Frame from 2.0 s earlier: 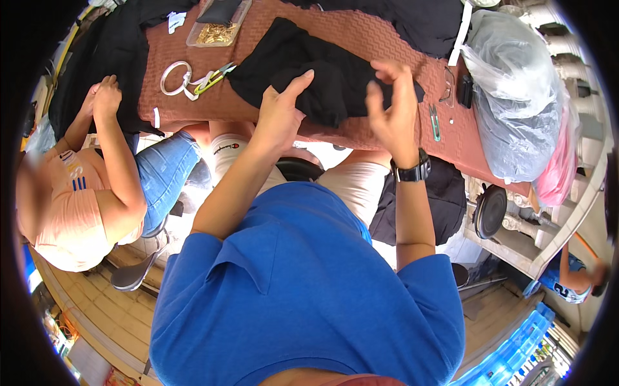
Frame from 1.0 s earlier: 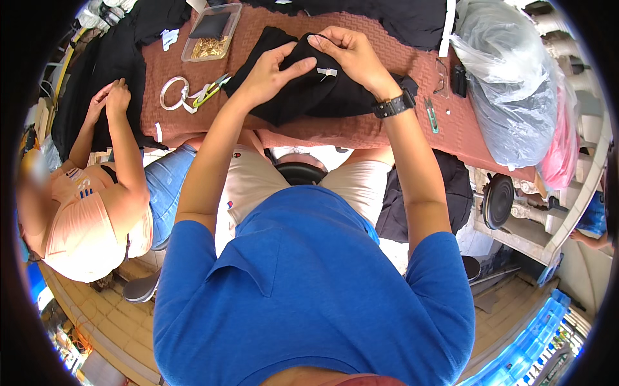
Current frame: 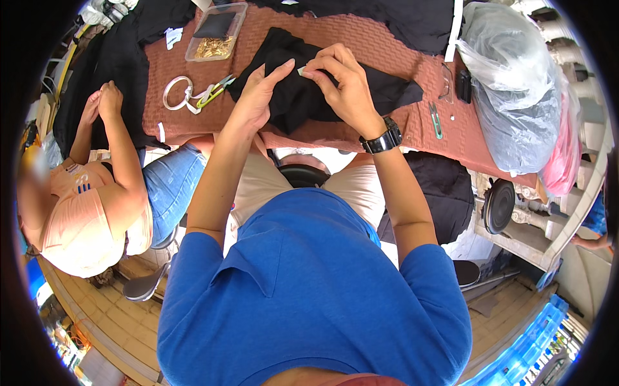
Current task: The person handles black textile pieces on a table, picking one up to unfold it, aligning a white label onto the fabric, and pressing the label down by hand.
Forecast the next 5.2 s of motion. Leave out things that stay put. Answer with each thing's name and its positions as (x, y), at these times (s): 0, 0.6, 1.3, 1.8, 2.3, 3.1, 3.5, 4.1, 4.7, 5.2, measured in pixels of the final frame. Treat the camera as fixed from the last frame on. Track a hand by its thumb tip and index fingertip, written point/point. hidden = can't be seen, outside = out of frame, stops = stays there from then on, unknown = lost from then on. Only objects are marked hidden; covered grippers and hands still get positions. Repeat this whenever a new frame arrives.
black fabric garment: (304, 85) (312, 86) (312, 87) (316, 83) (318, 81) (318, 82) (321, 81) (317, 84) stops
small white label: (303, 71) (297, 104) (281, 111) (306, 80) (314, 59) (307, 59) (298, 51) (330, 63) (327, 58) (326, 56)
sewing needle with thread: (304, 69) hidden hidden hidden hidden hidden hidden (330, 73) (327, 68) (326, 66)
left hand: (292, 62)/(293, 62) (298, 94)/(293, 93) (272, 101)/(278, 95) (303, 82)/(297, 77) (311, 58)/(306, 59) (303, 65)/(301, 69) (296, 55)/(294, 52) (321, 65)/(325, 63) (319, 61)/(323, 61) (318, 59)/(323, 60)
right hand: (312, 75)/(310, 68) (368, 223)/(375, 215) (418, 284)/(416, 271) (363, 291)/(355, 275) (332, 276)/(332, 273) (320, 174)/(319, 177) (320, 188)/(321, 191) (331, 83)/(335, 79) (328, 80)/(329, 72) (328, 76)/(331, 72)

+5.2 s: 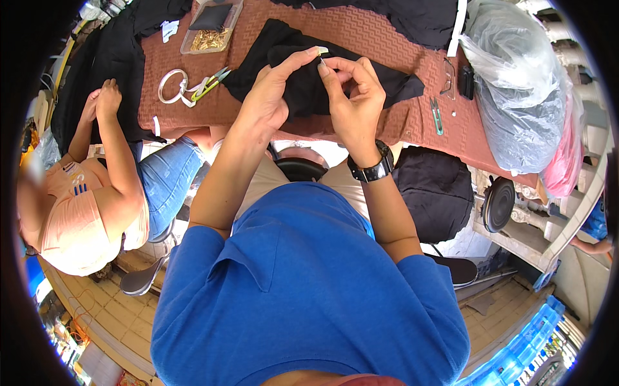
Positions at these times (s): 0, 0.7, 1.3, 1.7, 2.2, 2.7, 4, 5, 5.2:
right hand: (324, 70)/(326, 66) (324, 69)/(327, 65) (326, 66)/(330, 63) (325, 67)/(329, 63) (326, 70)/(333, 64) (329, 62)/(327, 52) (331, 70)/(332, 66) stops

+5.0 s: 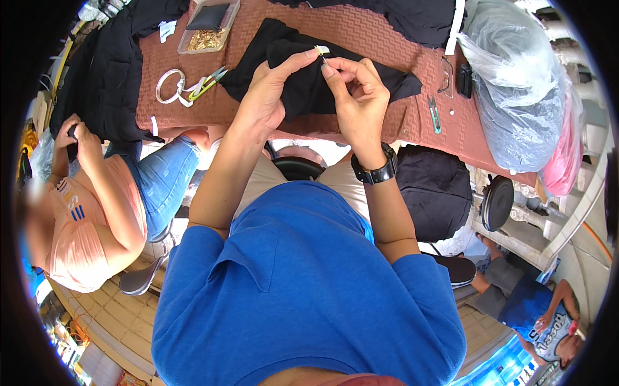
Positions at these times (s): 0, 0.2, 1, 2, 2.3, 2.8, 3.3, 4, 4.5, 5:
black fabric garment: (308, 77) (308, 77) (308, 79) (311, 79) (312, 82) (319, 72) (320, 75) (317, 78) stops
small white label: (322, 49) (322, 49) (324, 52) (320, 57) (318, 52) (315, 44) (323, 46) (336, 52) (336, 55) (338, 57)
sewing needle with thread: (322, 56) (322, 56) (323, 59) (320, 56) (358, 59) (561, 149) (436, 84) (334, 67) stops
left hand: (312, 54)/(316, 51) (312, 54)/(317, 52) (314, 57)/(318, 54) (313, 60)/(303, 54) (322, 63)/(305, 53) (314, 43)/(286, 38) (315, 51)/(322, 51) (324, 56)/(329, 55) (324, 60)/(326, 57) (327, 63)/(328, 61)
right hand: (326, 71)/(328, 64) (326, 71)/(328, 63) (324, 71)/(325, 66) (333, 63)/(336, 56) (333, 57)/(331, 53) unknown

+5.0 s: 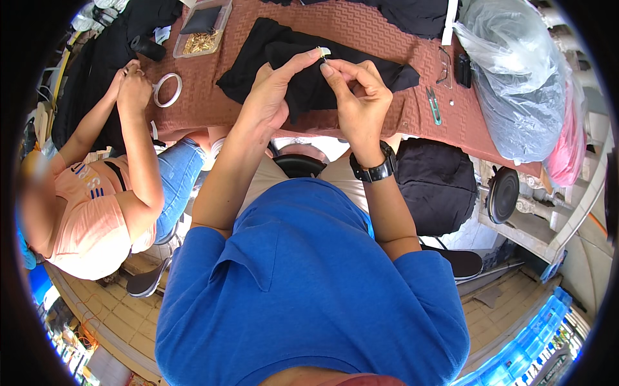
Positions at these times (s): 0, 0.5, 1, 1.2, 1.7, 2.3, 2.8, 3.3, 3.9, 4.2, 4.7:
black fabric garment: (308, 75) (308, 79) (308, 80) (311, 81) (318, 75) (310, 78) (310, 79) (310, 80) (313, 82) (312, 78) (320, 80)
small white label: (324, 51) (325, 55) (322, 56) (319, 55) (312, 53) (322, 50) (321, 51) (321, 52) (326, 67) (307, 66) (322, 60)
sewing needle with thread: (323, 57) (323, 59) (321, 57) (357, 58) (544, 121) (326, 58) (325, 59) (325, 59) (326, 78) (305, 75) (314, 80)
left hand: (313, 57)/(315, 55) (315, 59)/(319, 57) (316, 62)/(311, 60) (320, 62)/(312, 57) (308, 51)/(288, 45) (311, 58)/(312, 56) (309, 60)/(312, 56) (314, 60)/(313, 55) (319, 63)/(306, 46) (312, 55)/(307, 36) (278, 38)/(307, 75)
right hand: (325, 72)/(329, 64) (323, 70)/(327, 63) (327, 65)/(329, 55) (330, 57)/(330, 50) (580, 173)/(589, 153) (337, 67)/(334, 59) (336, 68)/(332, 57) (334, 68)/(331, 57) (339, 46)/(347, 29) (327, 38)/(318, 40) (316, 39)/(312, 31)

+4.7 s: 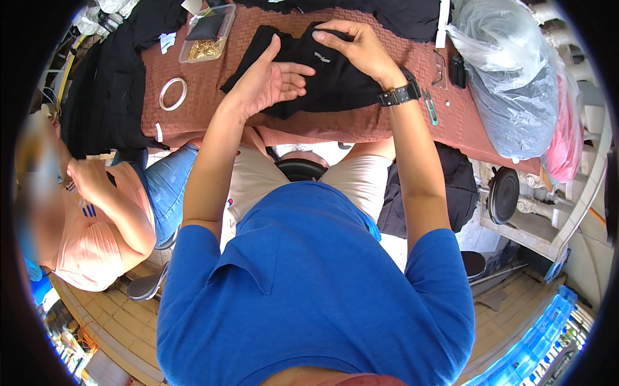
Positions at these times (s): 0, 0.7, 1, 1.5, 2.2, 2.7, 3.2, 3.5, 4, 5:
black fabric garment: (321, 77) (312, 77) (311, 75) (312, 76) (312, 76) (310, 71) (300, 70) stops
sewing needle with thread: (315, 77) (328, 83) (334, 69) hidden hidden hidden (326, 79) (327, 71) stops
left hand: (280, 39)/(309, 73) (297, 76)/(315, 76) (302, 80)/(317, 81) (329, 86)/(323, 77) (335, 77)/(336, 73) (334, 70)/(330, 60) (313, 61)/(322, 75) (315, 63)/(336, 77) stops
right hand: (316, 38)/(312, 31) (336, 89)/(335, 79) (340, 68)/(341, 66) (212, 197)/(208, 189) (191, 253)/(194, 244) (207, 247)/(209, 239) (318, 88)/(321, 82) (326, 80)/(327, 76) stops

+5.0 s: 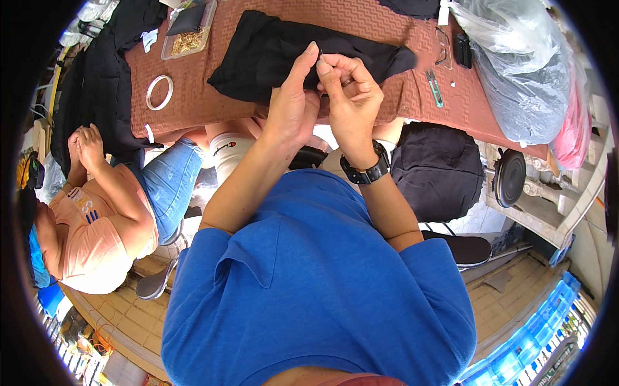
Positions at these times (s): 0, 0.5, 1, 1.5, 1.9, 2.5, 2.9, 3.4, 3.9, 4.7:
black fabric garment: (286, 56) (286, 56) (286, 57) (286, 57) (307, 57) (291, 55) stops
sewing needle with thread: (320, 54) (319, 53) (320, 54) (319, 53) (325, 44) (328, 44) (329, 48) (333, 55) stops
left hand: (307, 48)/(331, 61) (304, 45)/(331, 62) (306, 45)/(328, 61) (308, 49)/(324, 59) (293, 48)/(325, 46) (298, 60)/(315, 49) (303, 62)/(314, 51) (307, 64)/(318, 54) (329, 68)/(324, 59) (330, 65)/(325, 58)
right hand: (319, 67)/(321, 60) (320, 65)/(321, 57) (318, 66)/(319, 60) (320, 63)/(319, 60) (341, 67)/(356, 59) (337, 55)/(339, 56) (334, 66)/(345, 56) (345, 54)/(342, 49) (347, 61)/(350, 59) (342, 54)/(342, 54)

